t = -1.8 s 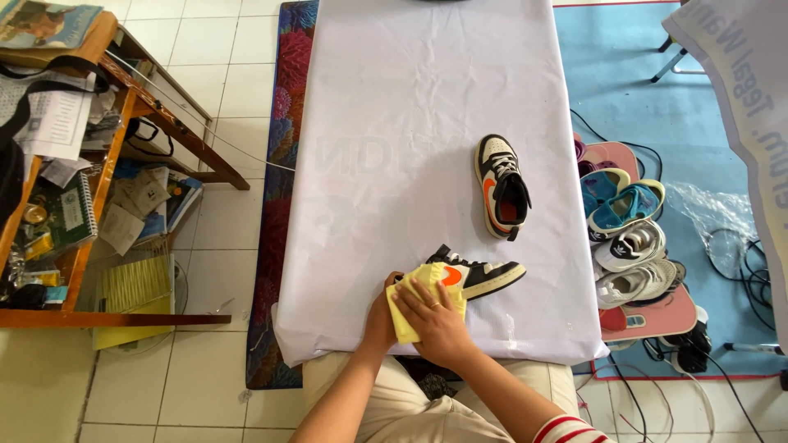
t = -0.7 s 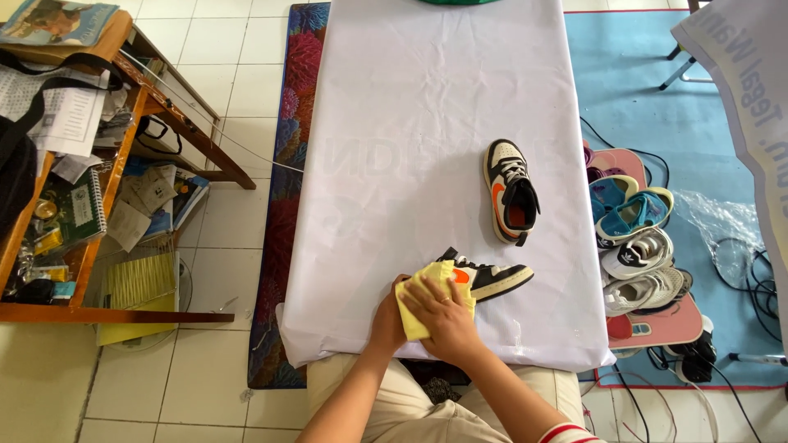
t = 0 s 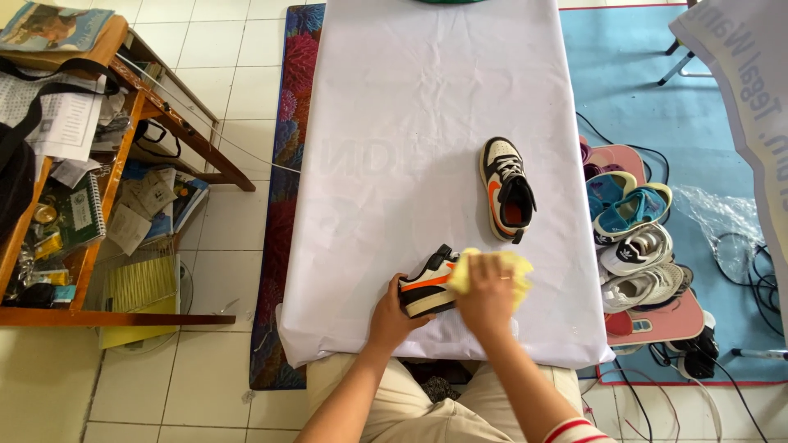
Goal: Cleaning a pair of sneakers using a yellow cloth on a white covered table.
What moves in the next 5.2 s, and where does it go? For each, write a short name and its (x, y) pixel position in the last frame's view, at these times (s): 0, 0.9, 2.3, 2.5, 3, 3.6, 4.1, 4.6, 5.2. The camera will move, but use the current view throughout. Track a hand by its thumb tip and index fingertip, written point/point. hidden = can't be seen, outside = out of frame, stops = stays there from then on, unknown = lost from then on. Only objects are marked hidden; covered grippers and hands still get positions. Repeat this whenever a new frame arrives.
yellow cloth: (489, 272) (473, 290) (500, 271) (515, 265) (441, 288) (507, 272) (429, 305) (515, 263) (472, 280)
right hand: (455, 288)/(471, 257) (460, 317)/(451, 282) (484, 291)/(486, 261) (492, 271)/(503, 253) (424, 325)/(411, 281) (480, 290)/(490, 257) (419, 339)/(400, 305) (492, 272)/(501, 251) (444, 303)/(444, 261)

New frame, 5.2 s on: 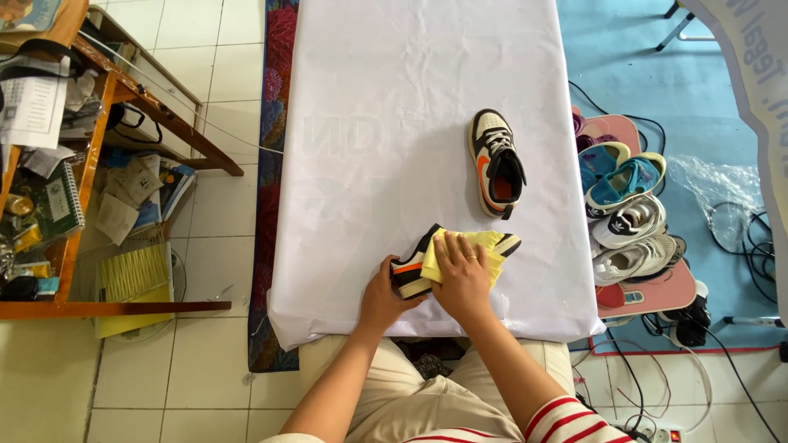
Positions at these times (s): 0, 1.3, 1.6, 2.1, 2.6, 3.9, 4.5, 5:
yellow cloth: (463, 256) (437, 263) (421, 277) (493, 243) (474, 248) (497, 246) (418, 284) (487, 247)
left hand: (427, 300)/(399, 256) (420, 300)/(397, 257) (410, 293)/(399, 260) (428, 300)/(398, 257) (425, 301)/(397, 258) (426, 300)/(397, 258) (405, 294)/(396, 260) (430, 299)/(399, 256)
right hand: (436, 280)/(434, 238) (419, 294)/(409, 257) (407, 312)/(391, 277) (469, 265)/(473, 230) (441, 265)/(445, 232) (462, 256)/(474, 230) (408, 318)/(387, 283) (464, 267)/(470, 235)

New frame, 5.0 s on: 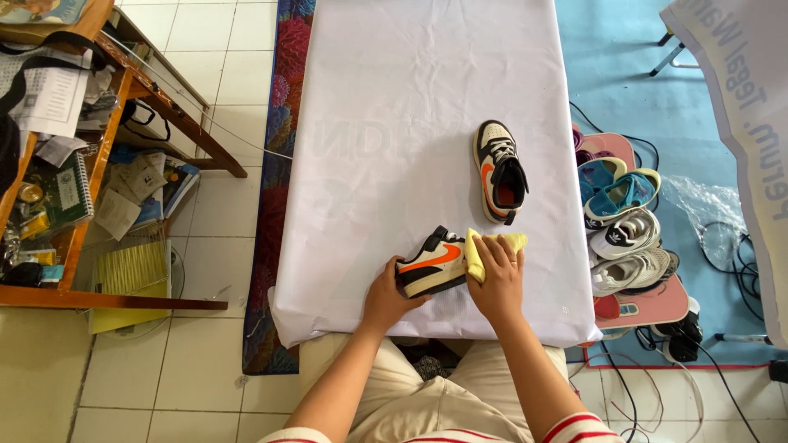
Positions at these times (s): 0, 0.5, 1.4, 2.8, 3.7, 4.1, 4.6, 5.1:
yellow cloth: (490, 251) (491, 250) (425, 273) (429, 284) (464, 257) (435, 285) (506, 246) (428, 283)
left hand: (433, 299)/(404, 256) (435, 297)/(405, 257) (412, 295)/(397, 256) (416, 299)/(405, 260) (428, 301)/(404, 258) (418, 296)/(402, 261) (432, 300)/(404, 258) (415, 299)/(403, 262)
right hand: (467, 269)/(474, 238) (464, 265)/(472, 237) (409, 309)/(394, 273) (416, 319)/(399, 281) (425, 270)/(444, 237) (427, 321)/(411, 282) (482, 255)/(497, 231) (405, 318)/(400, 274)

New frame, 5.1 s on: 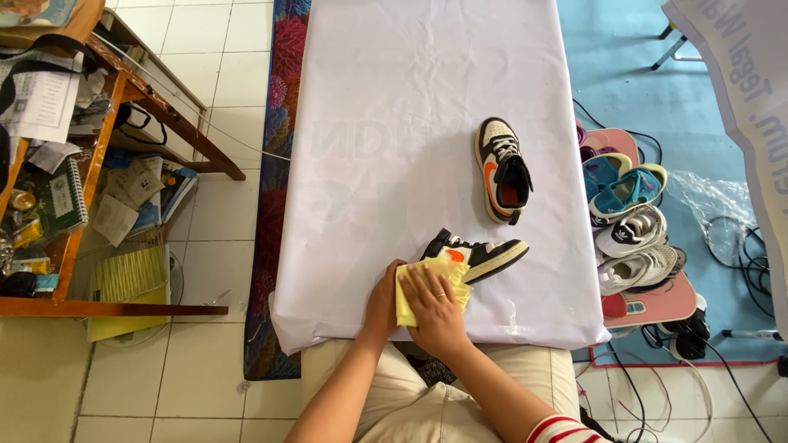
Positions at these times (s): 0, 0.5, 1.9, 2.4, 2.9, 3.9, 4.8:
yellow cloth: (430, 287) (508, 255) (506, 253) (469, 260) (423, 290) (491, 250) (489, 255)
left hand: (417, 302)/(403, 265) (433, 307)/(405, 262) (432, 306)/(404, 262) (431, 304)/(403, 262) (410, 293)/(402, 265) (431, 306)/(404, 262) (434, 305)/(404, 261)
right hand: (406, 322)/(400, 278) (488, 265)/(497, 241) (485, 265)/(490, 239) (431, 273)/(446, 239) (406, 327)/(394, 283) (456, 256)/(471, 234) (465, 250)/(475, 238)

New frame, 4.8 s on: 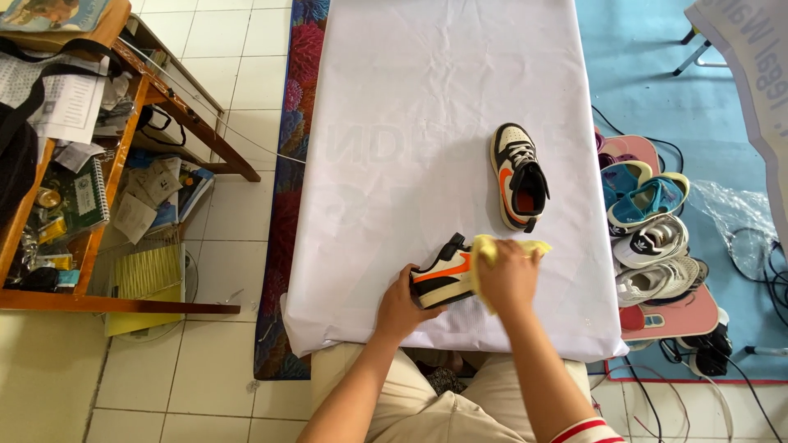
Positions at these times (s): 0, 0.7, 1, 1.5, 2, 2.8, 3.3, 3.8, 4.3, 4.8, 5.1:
black and white sneaker with orange swoosh: (467, 271) (478, 272) (471, 273) (470, 280) (476, 287) (479, 293) (477, 297) (484, 291) stops
yellow cloth: (504, 262) (449, 304) (525, 282) (513, 270) (522, 266) (505, 280) (489, 279) (456, 279) (518, 281) (453, 276) (472, 281)
left hand: (447, 312)/(418, 266) (437, 311)/(420, 269) (420, 297)/(425, 272) (436, 317)/(413, 264) (429, 309)/(448, 280) (440, 309)/(430, 266) (436, 313)/(424, 275) (439, 307)/(427, 272) stops
right hand: (479, 257)/(490, 244) (443, 331)/(425, 300) (527, 302)/(536, 267) (496, 283)/(499, 263) (507, 275)/(521, 249) (478, 305)/(473, 269) (464, 302)/(460, 273) (439, 311)/(423, 282) (507, 308)/(493, 274) (437, 306)/(421, 276) (461, 318)/(441, 283)

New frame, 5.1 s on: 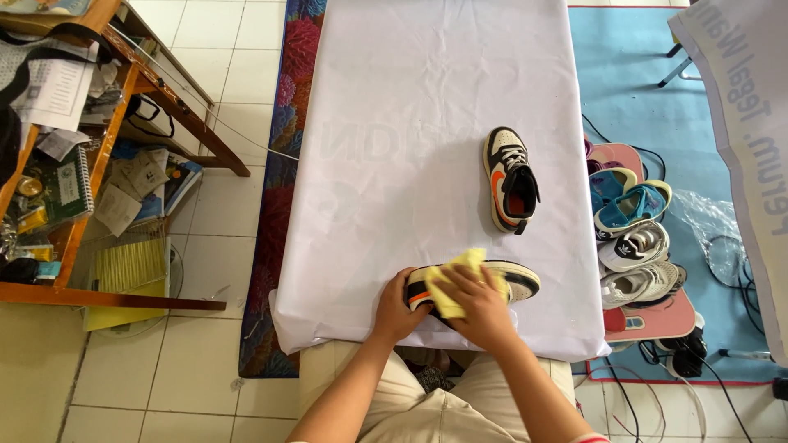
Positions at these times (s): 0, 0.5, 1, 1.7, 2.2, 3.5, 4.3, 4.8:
yellow cloth: (463, 281) (494, 279) (462, 277) (468, 265) (502, 268) (526, 271) (507, 272) (471, 268)
right hand: (451, 317)/(432, 282) (470, 301)/(469, 276) (442, 303)/(432, 270) (441, 292)/(432, 262) (482, 291)/(478, 258) (512, 277)/(522, 257) (487, 297)/(485, 264) (445, 296)/(434, 265)

